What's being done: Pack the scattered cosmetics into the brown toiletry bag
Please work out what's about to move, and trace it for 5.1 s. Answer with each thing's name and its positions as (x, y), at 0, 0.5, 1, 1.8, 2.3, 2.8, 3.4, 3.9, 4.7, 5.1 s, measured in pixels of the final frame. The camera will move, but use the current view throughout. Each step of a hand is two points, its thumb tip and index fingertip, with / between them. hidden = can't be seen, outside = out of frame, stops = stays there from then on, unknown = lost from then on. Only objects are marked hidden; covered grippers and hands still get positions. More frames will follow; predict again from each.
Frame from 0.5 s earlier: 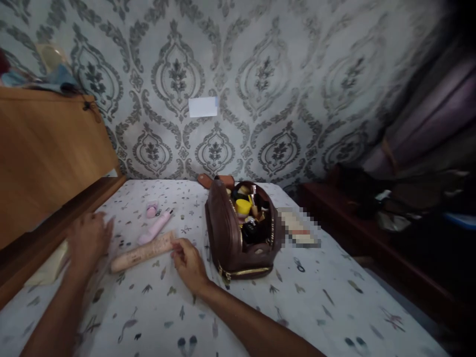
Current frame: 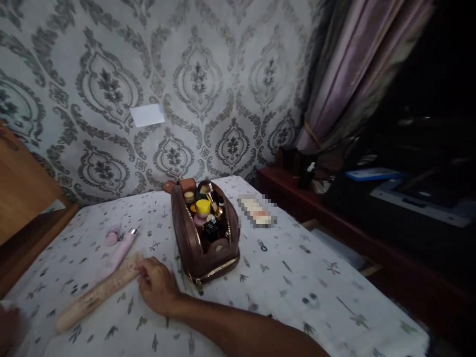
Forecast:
large peach cosmetic tube: (100, 293) (100, 293) (100, 293) (111, 285) (113, 280) (126, 275) (140, 265) (140, 265) (136, 262) (138, 261)
cream tube with white cap: outside (40, 290) (68, 270) (61, 295) stops
right hand: (144, 279)/(133, 270) (145, 276)/(134, 271) (142, 274)/(133, 280) (143, 276)/(133, 282) (141, 273)/(133, 277) (131, 269)/(135, 273) (144, 257)/(146, 253) (142, 261)/(145, 252) (141, 264)/(141, 247) (143, 262)/(143, 246)

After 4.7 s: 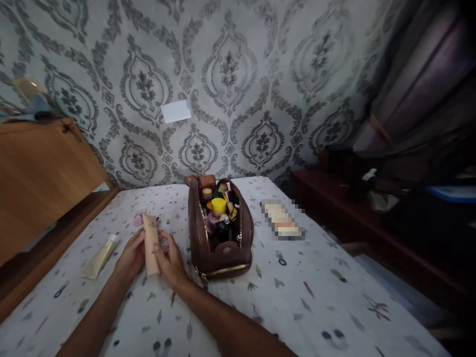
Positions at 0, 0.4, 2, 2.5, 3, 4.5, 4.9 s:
left hand: (149, 231)/(153, 226) (152, 233)/(154, 225) (151, 236)/(159, 222) (153, 235)/(161, 222) (152, 235)/(160, 222) (156, 240)/(167, 231) (156, 241)/(163, 231)

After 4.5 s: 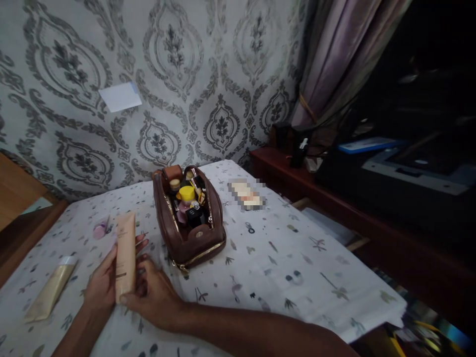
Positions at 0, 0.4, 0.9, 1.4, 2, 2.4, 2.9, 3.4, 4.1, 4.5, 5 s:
large peach cosmetic tube: (126, 257) (127, 257) (127, 258) (120, 252) (154, 219) (177, 199) (173, 206) stops
left hand: (122, 248)/(135, 235) (123, 249)/(130, 235) (123, 249)/(127, 236) (118, 249)/(129, 239) (117, 249)/(134, 240) (117, 249)/(136, 241) (121, 251)/(138, 243) (121, 254)/(139, 245) (123, 254)/(138, 246) (122, 252)/(139, 244) (122, 249)/(138, 240)
right hand: (118, 304)/(130, 272) (121, 302)/(129, 278) (120, 296)/(130, 272) (110, 297)/(121, 269) (155, 257)/(164, 237) (181, 213)/(188, 214) (172, 204)/(179, 203) (165, 210)/(178, 204) (171, 207)/(181, 207) (183, 207)/(180, 205) (163, 232)/(156, 237)

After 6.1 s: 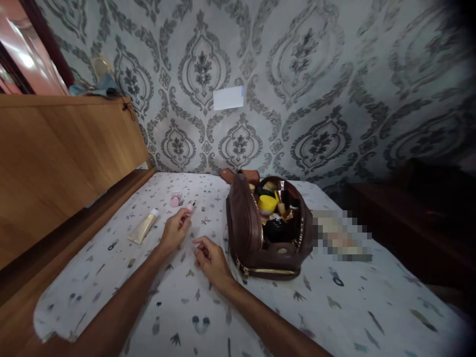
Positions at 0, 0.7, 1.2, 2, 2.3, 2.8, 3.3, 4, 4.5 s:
cream tube with white cap: (144, 226) (148, 220) (184, 227) (199, 239) (196, 242) (193, 255) (193, 254) (200, 234) (198, 242)
left hand: (189, 218)/(192, 215) (156, 218)/(154, 216) (189, 210)/(188, 205) (197, 218)/(199, 214) (186, 221)/(182, 214) (185, 219)/(179, 214) (189, 223)/(184, 218) (202, 228)/(206, 222) (191, 234)/(195, 228)
right hand: (196, 251)/(192, 246) (197, 255)/(190, 247) (194, 247)/(192, 241) (194, 244)/(200, 239) (193, 243)/(200, 242) (192, 256)/(195, 242) (186, 270)/(197, 241) (197, 236)/(205, 233) (205, 240)/(208, 229)

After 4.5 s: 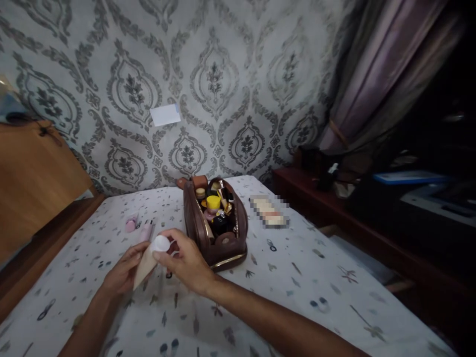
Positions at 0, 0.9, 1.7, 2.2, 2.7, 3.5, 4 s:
cream tube with white cap: (150, 260) (214, 172) (206, 192) stops
left hand: (143, 255)/(151, 247) (151, 241)/(161, 241) (156, 243)/(166, 245) stops
right hand: (153, 256)/(155, 244) (214, 168)/(216, 164) (208, 193)/(203, 187) (209, 193)/(201, 187) unknown

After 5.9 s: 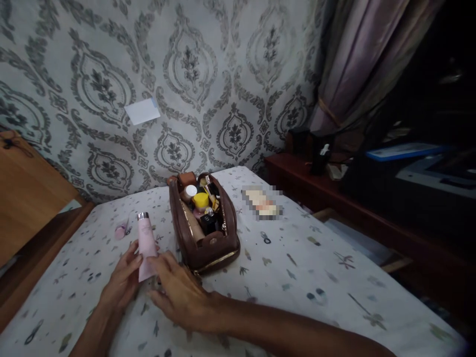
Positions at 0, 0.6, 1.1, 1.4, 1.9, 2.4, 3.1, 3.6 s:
pink tube with silver cap: (147, 247) (172, 233) (189, 219) (192, 213) (190, 214) (190, 211) (189, 214) (188, 216)
left hand: (145, 252)/(146, 237) (170, 238)/(172, 220) (180, 224)/(187, 214) (183, 229)/(187, 211) (163, 231)/(165, 230) (176, 244)/(177, 245) (177, 248)/(177, 250) (177, 249)/(178, 251)
right hand: (147, 295)/(144, 266) (181, 269)/(167, 242) (199, 249)/(179, 232) (203, 231)/(187, 219) (204, 231)/(190, 225) (198, 225)/(199, 228) (195, 216)/(201, 226) (201, 211)/(198, 215)

